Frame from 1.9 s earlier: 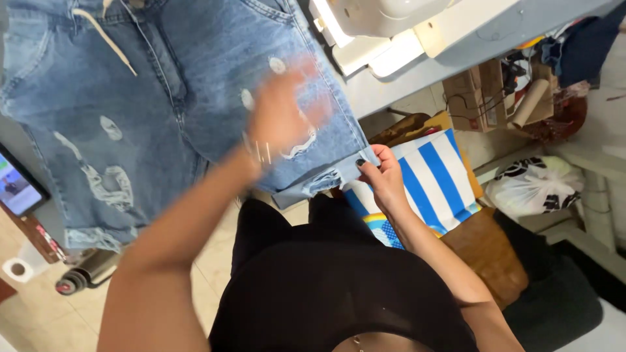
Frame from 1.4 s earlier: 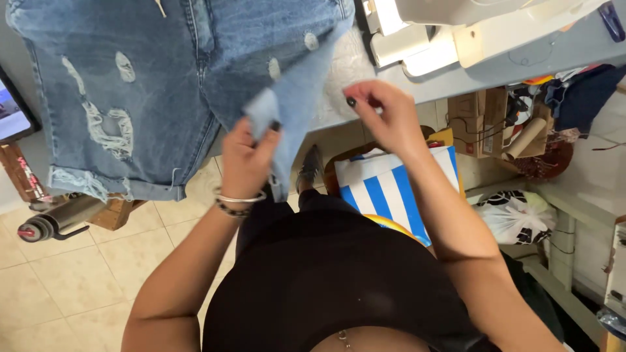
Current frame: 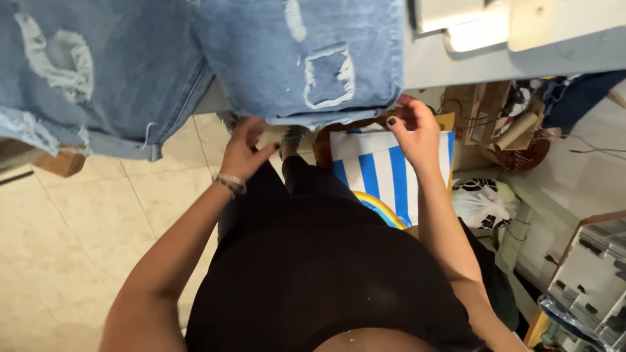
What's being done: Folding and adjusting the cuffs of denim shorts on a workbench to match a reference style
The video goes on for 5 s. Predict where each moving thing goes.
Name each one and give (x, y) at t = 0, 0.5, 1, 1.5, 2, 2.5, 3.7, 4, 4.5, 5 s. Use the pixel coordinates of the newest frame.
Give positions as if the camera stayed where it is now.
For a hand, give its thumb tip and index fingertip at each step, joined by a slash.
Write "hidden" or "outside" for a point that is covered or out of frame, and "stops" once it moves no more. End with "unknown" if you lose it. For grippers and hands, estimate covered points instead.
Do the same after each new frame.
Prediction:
ripped blue denim shorts: (201, 59) (227, 54) (235, 67) (236, 73) (236, 72) (238, 74) (237, 81) (238, 83) (242, 85) (239, 77)
left hand: (275, 146)/(262, 120) (277, 138)/(274, 139) (277, 148)/(259, 137) (281, 158)/(282, 153) (274, 155)/(260, 141) (268, 144)/(263, 154) (264, 155)/(264, 148) (265, 156)/(266, 148) (271, 156)/(265, 148) (266, 151)/(266, 147)
right hand: (395, 111)/(402, 98) (384, 109)/(380, 117) (386, 121)/(405, 111) (377, 137)/(380, 133) (374, 135)/(378, 131) (381, 122)/(385, 115) (276, 159)/(281, 153) (273, 154)/(285, 155) (281, 156)/(296, 149) (344, 141)/(347, 131)

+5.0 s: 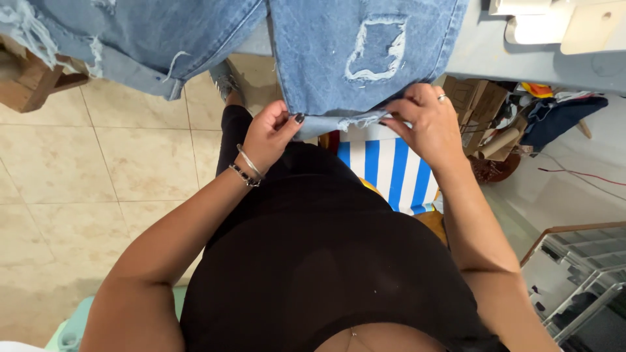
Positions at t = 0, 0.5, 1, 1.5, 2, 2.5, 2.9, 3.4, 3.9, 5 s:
ripped blue denim shorts: (287, 29) (280, 29) (281, 26) (282, 22) (282, 21) (282, 19) outside outside outside outside
left hand: (298, 118)/(297, 114) (299, 119)/(294, 107) (308, 123)/(301, 113) (298, 115)/(296, 110) (313, 122)/(303, 109) (312, 121)/(303, 110) (305, 114)/(303, 107) (321, 113)/(311, 111) (311, 117)/(302, 121) (316, 118)/(307, 123)
right hand: (384, 120)/(390, 110) (407, 111)/(416, 110) (410, 110)/(437, 104) (409, 113)/(412, 106) (420, 114)/(416, 108) (396, 124)/(410, 108) (401, 116)/(412, 99) (403, 97)/(402, 100) (396, 117)/(402, 107) (402, 119)/(404, 115)

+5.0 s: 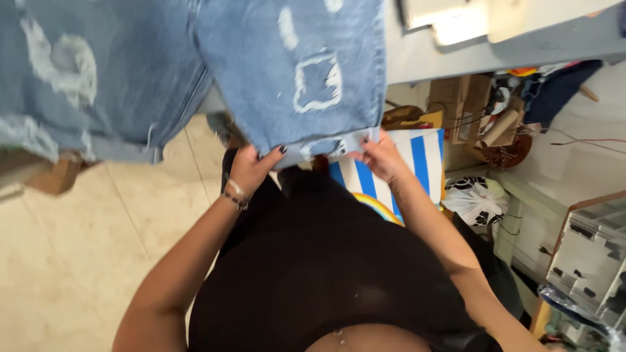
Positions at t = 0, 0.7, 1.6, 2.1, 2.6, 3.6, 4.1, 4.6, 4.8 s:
ripped blue denim shorts: (205, 59) (186, 15) outside (171, 21) (212, 79) (239, 99) (232, 103) stops
left hand: (281, 151)/(275, 157) (272, 145)/(269, 147) (261, 147)/(246, 154) (264, 152)/(256, 153) (279, 147)/(276, 142) (271, 150)/(275, 151) (286, 170)/(294, 166) (288, 151)/(291, 160) (281, 143)/(285, 147)
right hand: (356, 135)/(359, 132) (414, 119)/(418, 104) outside outside (549, 90)/(538, 89) (282, 160)/(280, 158) (277, 158)/(279, 154) (277, 157)/(277, 155) (282, 154)/(278, 153)

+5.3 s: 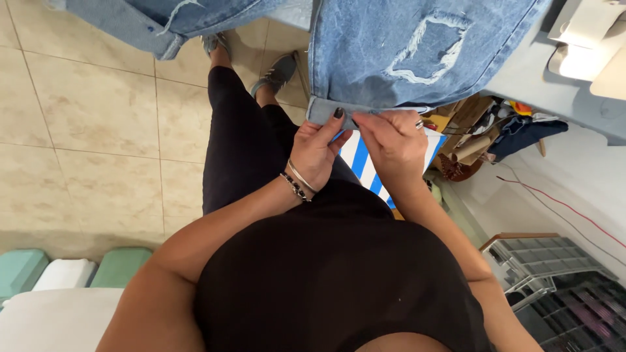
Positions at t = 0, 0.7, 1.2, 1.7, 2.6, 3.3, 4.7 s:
ripped blue denim shorts: (330, 24) (331, 30) (332, 32) (338, 32) outside outside outside
left hand: (342, 110)/(341, 111) (341, 117)/(337, 118) (340, 120)/(337, 123) (340, 125)/(340, 127) (325, 119)/(323, 117) (301, 125)/(304, 110) unknown
right hand: (362, 117)/(362, 114) (354, 112)/(357, 114) (350, 122)/(355, 118) (357, 128)/(374, 110) (432, 114)/(410, 103) (419, 139)/(417, 149) outside

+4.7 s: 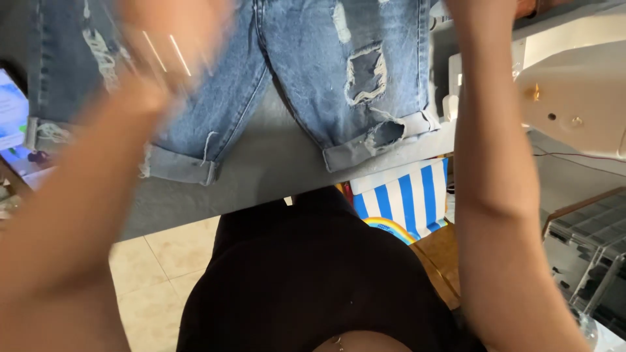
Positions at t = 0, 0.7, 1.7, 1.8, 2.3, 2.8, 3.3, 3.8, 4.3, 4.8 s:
ripped blue denim shorts: (259, 54) (283, 74) (293, 98) (292, 96) (290, 99) (285, 95) (291, 101) (284, 103) stops
left hand: (196, 3)/(202, 39) (342, 162)/(340, 157) (337, 172)/(340, 167) (335, 176)/(336, 173) (367, 160)/(358, 157) (362, 153)/(354, 154) (389, 153)/(391, 165) (380, 150)/(386, 155) (385, 169)/(385, 160) (381, 164)/(377, 164)
right hand: outside (427, 135)/(442, 117) (415, 152)/(411, 142) (422, 148)/(413, 144) (410, 152)/(399, 144) (393, 144)/(404, 143) (402, 143)/(404, 141) (402, 144)/(402, 141) (406, 149)/(398, 150) (406, 145)/(396, 149)

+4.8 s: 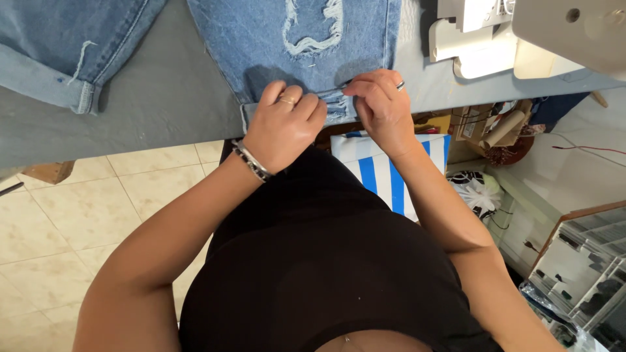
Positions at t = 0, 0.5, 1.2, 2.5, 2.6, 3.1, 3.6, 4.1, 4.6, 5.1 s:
ripped blue denim shorts: (210, 24) (211, 23) (206, 1) (202, 11) (197, 9) (207, 21) (212, 18) (210, 17) (211, 21) outside
left hand: (319, 105)/(318, 107) (318, 108)/(316, 110) (300, 137)/(316, 103) (279, 145)/(286, 123) (280, 142)/(284, 123) (291, 112)/(293, 106) (296, 116)/(300, 111) (306, 123)/(308, 108) (303, 122)/(308, 108) (309, 121)/(318, 102)
right hand: (360, 85)/(346, 90) (355, 96)/(341, 105) (332, 132)/(330, 91) (312, 112)/(301, 107) (320, 105)/(312, 96) (327, 101)/(317, 106) (322, 89)/(324, 81) (326, 94)/(327, 83) (334, 86)/(334, 81) (337, 97)/(335, 84)

